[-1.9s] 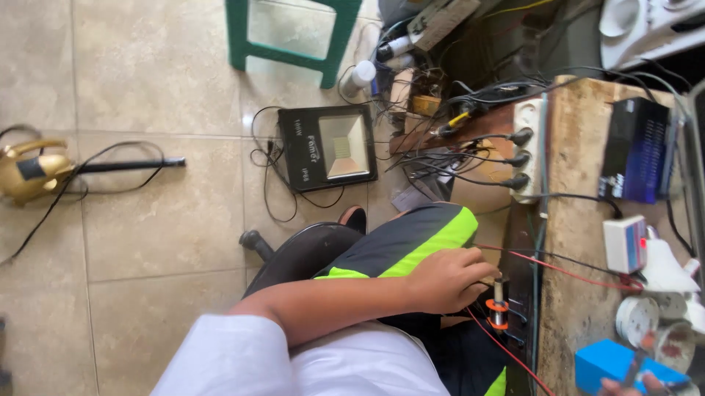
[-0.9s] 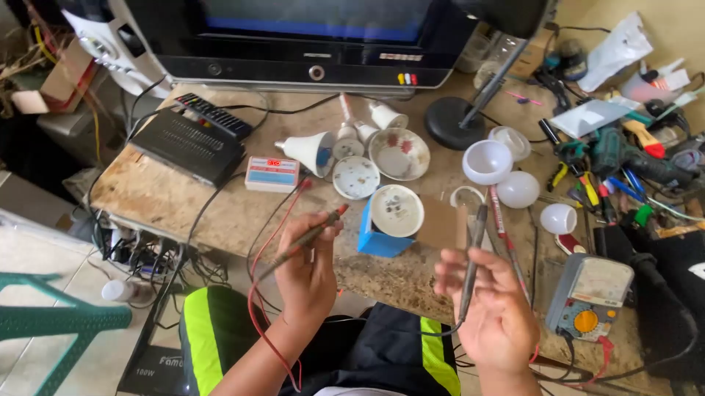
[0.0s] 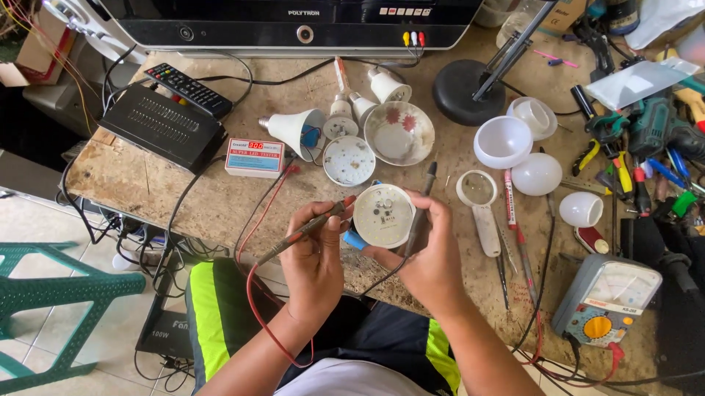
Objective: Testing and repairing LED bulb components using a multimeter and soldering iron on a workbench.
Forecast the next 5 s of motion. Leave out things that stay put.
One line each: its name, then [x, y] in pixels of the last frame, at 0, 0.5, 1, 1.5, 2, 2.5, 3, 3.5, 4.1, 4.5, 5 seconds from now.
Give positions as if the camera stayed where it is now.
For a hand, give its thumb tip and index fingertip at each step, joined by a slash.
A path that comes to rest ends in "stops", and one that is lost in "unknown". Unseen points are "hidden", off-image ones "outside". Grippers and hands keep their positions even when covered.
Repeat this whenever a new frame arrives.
red test probe: [307, 228] [312, 216] [319, 225] [330, 228] [331, 225] [331, 226] [333, 227] [329, 220] [315, 231] [345, 217] [342, 218]
black test probe: [420, 211] [426, 214] [478, 190] [460, 204] [454, 204] [453, 204] [420, 216] [432, 223] [457, 219] [484, 240] [481, 249]
left hand: [333, 221]/[330, 208] [337, 209]/[337, 199] [345, 214]/[341, 204] [354, 217]/[351, 206] [353, 210]/[352, 204] [353, 210]/[353, 204] [352, 213]/[352, 207] [349, 207]/[350, 200] [338, 209]/[337, 195] [384, 256]/[353, 212] [393, 242]/[344, 205]
right hand: [365, 254]/[414, 204] [364, 252]/[420, 208] [460, 190]/[468, 168] [429, 198]/[428, 191] [421, 199]/[419, 196] [419, 201]/[416, 195] [365, 253]/[414, 190] [362, 254]/[437, 198] [447, 229]/[458, 186] [480, 229]/[470, 224] [454, 250]/[467, 246]

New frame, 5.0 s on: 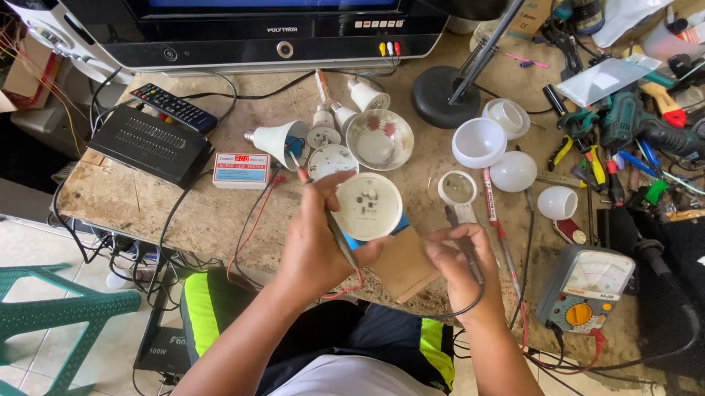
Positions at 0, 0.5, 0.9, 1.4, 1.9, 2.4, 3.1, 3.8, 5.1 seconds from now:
red test probe: [331, 222] [284, 221] [234, 200] [201, 213] [192, 220] [192, 220] [215, 225] [321, 228] [319, 264]
black test probe: [465, 244] [462, 269] [426, 256] [375, 213] [370, 204] [372, 215] [402, 224] [420, 235] [426, 207]
white LED bulb without dome: [367, 207] [322, 187] [285, 152] [251, 167] [237, 177] [236, 179] [247, 186] [362, 209] [388, 210]
blue cardboard bulb box: [371, 235] [371, 235] [350, 207] [338, 207] [323, 201] [322, 206] [342, 221] [339, 233] [360, 225]
left hand: [380, 242]/[332, 209] [341, 218]/[279, 200] [265, 173]/[234, 175] [242, 194]/[195, 193] [236, 205]/[187, 201] [239, 208]/[191, 201] [281, 218]/[211, 194] [374, 260]/[324, 219] [345, 249]/[322, 252]
right hand: [440, 247]/[452, 242] [419, 267]/[452, 260] [384, 248]/[415, 249] [366, 241]/[371, 228] [359, 239]/[368, 219] [367, 231]/[356, 226] [365, 256]/[394, 240] [362, 262]/[411, 230] [385, 250]/[418, 206]

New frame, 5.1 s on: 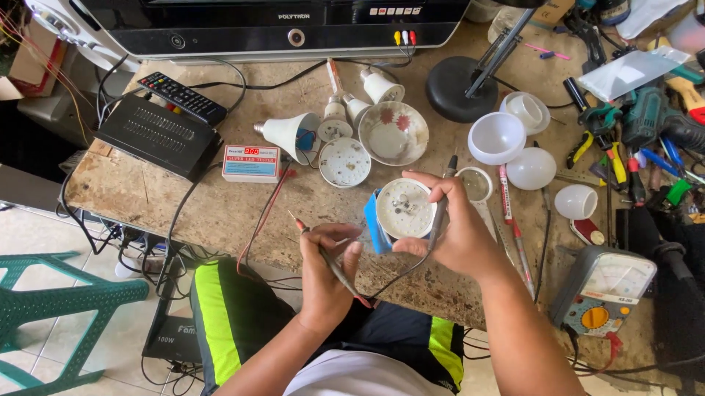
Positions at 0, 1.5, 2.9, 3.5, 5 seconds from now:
red test probe: [329, 261] [329, 241] [353, 256] [356, 257] [351, 246]
black test probe: [442, 205] [482, 177] [473, 182] [465, 183] [466, 186]
white LED bulb without dome: [405, 209] [413, 223] stops
blue cardboard bulb box: [380, 227] [401, 254] stops
left hand: [356, 246]/[333, 249] [359, 228]/[361, 223] [374, 242]/[371, 232] [377, 241]/[372, 231] [374, 232]/[368, 223]
right hand: [399, 249]/[433, 203] [456, 175]/[447, 172] [441, 185]/[438, 189] [433, 188]/[431, 194] [431, 189]/[429, 191]

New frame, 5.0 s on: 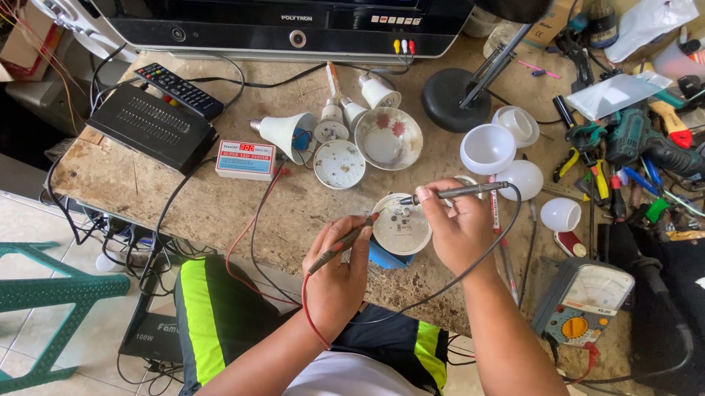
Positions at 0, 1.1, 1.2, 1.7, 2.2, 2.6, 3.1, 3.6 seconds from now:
black test probe: [456, 191] [464, 194] [465, 194] [462, 195] [460, 198] [464, 206] [474, 226] [472, 221]
left hand: [365, 232]/[359, 222] [368, 219]/[365, 213] [368, 220]/[365, 214] [371, 219]/[368, 213] [358, 231]/[356, 222] [361, 230]/[359, 220] [369, 223]/[367, 214] [375, 230]/[373, 222]
right hand: [423, 192]/[420, 195] [431, 192]/[429, 194] [430, 191]/[429, 194] [428, 192]/[426, 195] [427, 194]/[420, 196] [432, 197]/[427, 197] [449, 211]/[443, 208] [444, 206]/[435, 205]

